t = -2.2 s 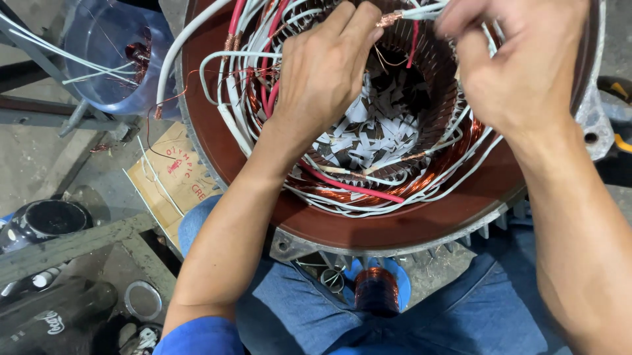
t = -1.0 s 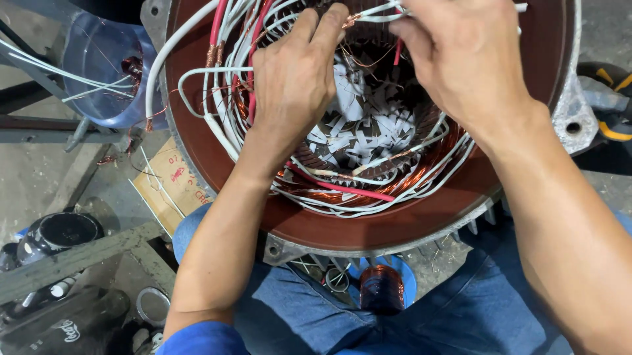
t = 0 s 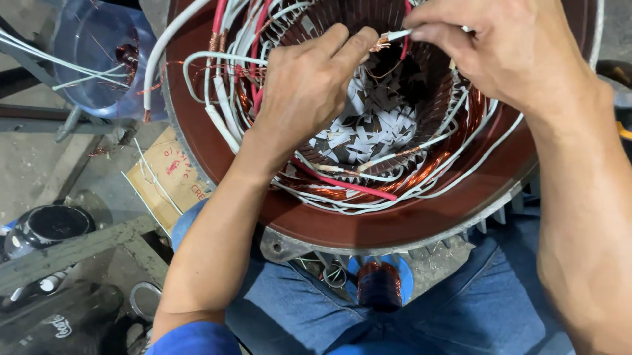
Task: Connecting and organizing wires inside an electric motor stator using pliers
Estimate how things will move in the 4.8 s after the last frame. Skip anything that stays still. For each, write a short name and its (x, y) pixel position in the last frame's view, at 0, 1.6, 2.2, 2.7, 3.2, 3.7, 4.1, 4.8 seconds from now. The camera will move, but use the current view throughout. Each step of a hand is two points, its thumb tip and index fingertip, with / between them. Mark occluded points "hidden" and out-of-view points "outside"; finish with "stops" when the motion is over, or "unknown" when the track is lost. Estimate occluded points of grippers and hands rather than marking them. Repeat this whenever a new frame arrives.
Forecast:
white sleeved wires with twisted copper splice: (387, 38) (383, 39) (377, 26) (411, 33) (394, 19) (387, 35) (389, 31) (385, 12)
black and yellow pliers: (618, 104) (618, 104) (618, 104) (618, 104) (618, 104) outside (560, 77) (482, 27)
left hand: (355, 54)/(369, 26) (363, 51)/(365, 38) (360, 37)/(367, 19) (384, 45)/(393, 33) (373, 33)/(384, 24) (371, 44)/(381, 38) (375, 38)/(382, 34) (371, 20)/(382, 2)

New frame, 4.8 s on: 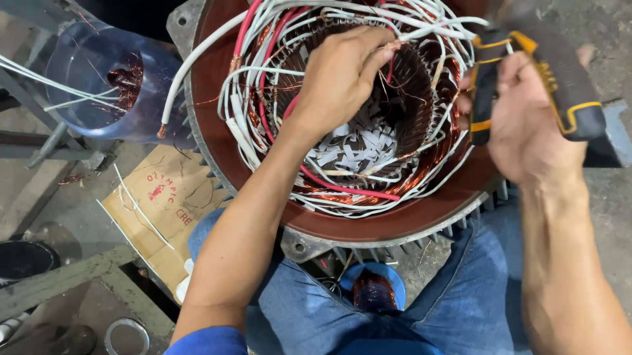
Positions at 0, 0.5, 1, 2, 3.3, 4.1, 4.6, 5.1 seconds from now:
black and yellow pliers: (509, 44) (522, 27) (451, 60) (431, 55) (425, 69) outside outside (587, 117)
left hand: (391, 47)/(397, 34) (400, 51)/(404, 44) (398, 47)/(404, 37) (397, 41)/(403, 30) (401, 49)/(403, 43) (390, 50)/(391, 50) (388, 53)/(391, 44) (388, 52)/(390, 43)
right hand: (594, 60)/(507, 82) (602, 45)/(504, 66) (423, 95)/(438, 86) (417, 105)/(435, 82) (408, 97)/(443, 97) outside/(602, 63) outside (559, 146)/(573, 148)

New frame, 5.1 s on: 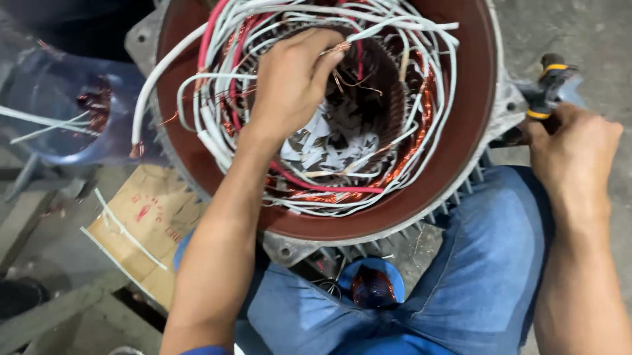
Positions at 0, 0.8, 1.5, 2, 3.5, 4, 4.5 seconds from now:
white sleeved wires with twisted copper splice: (347, 42) (340, 38) (341, 39) (340, 37) hidden (327, 59) (333, 62)
black and yellow pliers: (546, 91) (544, 76) stops
thin copper binding wire: (354, 85) (334, 68) (338, 71) (345, 81) hidden hidden (319, 63)
left hand: (342, 47)/(344, 38) (333, 44)/(336, 43) (333, 56)/(327, 36) (325, 53)/(326, 33) (333, 56)/(324, 41) (318, 62)/(313, 81) (317, 78)/(315, 88)
right hand: (524, 122)/(537, 122) (339, 74)/(332, 58) (351, 85)/(346, 82) (359, 92)/(359, 91) (327, 55)/(361, 54) unknown

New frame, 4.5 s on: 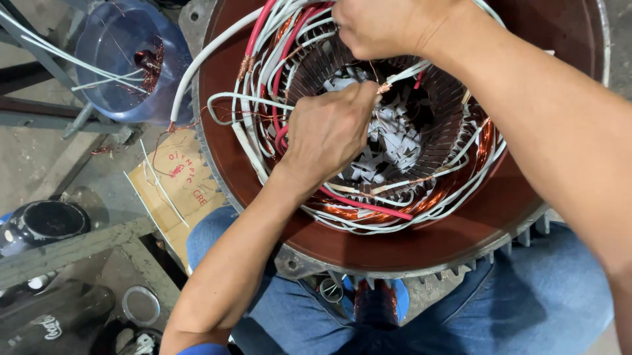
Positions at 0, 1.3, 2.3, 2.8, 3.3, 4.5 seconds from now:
white sleeved wires with twisted copper splice: (388, 84) (395, 91) (389, 91) (381, 99) (387, 86) (382, 92)
thin copper binding wire: (374, 72) (400, 101) (375, 83) (384, 102) (393, 121) (381, 86)
left hand: (366, 98)/(362, 108) (389, 100)/(389, 82) (375, 102)/(368, 113) (354, 115)/(364, 100) (373, 96)/(379, 85) (380, 100)/(362, 117)
right hand: (346, 31)/(360, 27) (421, 116)/(391, 101) (344, 50)/(364, 51) (355, 97)/(360, 107) unknown

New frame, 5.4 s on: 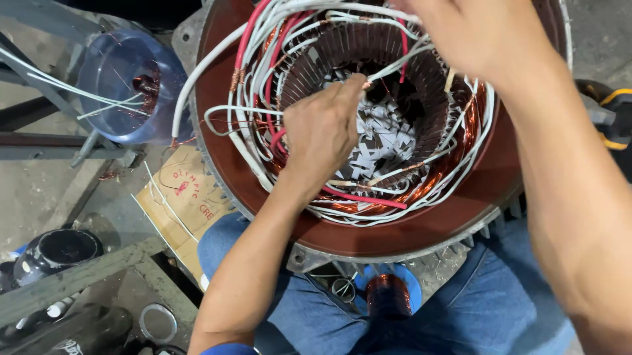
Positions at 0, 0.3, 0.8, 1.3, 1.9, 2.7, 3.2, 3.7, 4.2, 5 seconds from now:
white sleeved wires with twisted copper splice: (370, 81) (376, 81) (373, 74) (375, 80) (374, 81) (380, 78) (378, 84) (383, 89) (389, 90) (388, 70)
thin copper binding wire: hidden hidden (385, 92) (363, 62) (372, 73) (384, 87) (371, 77) (378, 69) (380, 83) (381, 53)
left hand: (350, 91)/(362, 80) (371, 86)/(374, 75) (367, 82)/(369, 68) (366, 90)/(369, 80) (362, 88)/(366, 78) (377, 86)/(373, 79) (370, 93)/(369, 91) (383, 93)/(378, 87) (386, 95)/(381, 89) (377, 79)/(374, 64)
right hand: (405, 67)/(417, 78) (382, 114)/(378, 98) (405, 88)/(409, 110) (355, 39)/(377, 44) unknown

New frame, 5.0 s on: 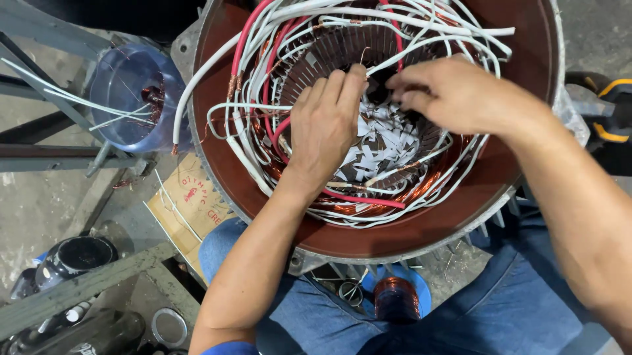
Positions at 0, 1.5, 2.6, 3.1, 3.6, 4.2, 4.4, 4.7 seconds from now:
white sleeved wires with twisted copper splice: (371, 71) (360, 79) (370, 66) (369, 72) (365, 72) (365, 69) (367, 70) (367, 64)
black and yellow pliers: (610, 108) (610, 108) (610, 108) (631, 111) outside (347, 157) (348, 141) (358, 121)
thin copper binding wire: (363, 55) (356, 114) (362, 119) stops
left hand: (361, 81)/(358, 67) (353, 80)/(358, 75) (364, 74)/(368, 76) (359, 76)/(369, 75) (354, 82)/(365, 74) (353, 77)/(370, 76) (353, 73)/(369, 74) (356, 68)/(369, 69)
right hand: (406, 97)/(388, 82) (364, 92)/(371, 111) (603, 165)/outside (613, 130)/(592, 153) (588, 122)/(591, 112) (394, 226)/(382, 196) (395, 218)/(371, 183) (404, 201)/(369, 175)

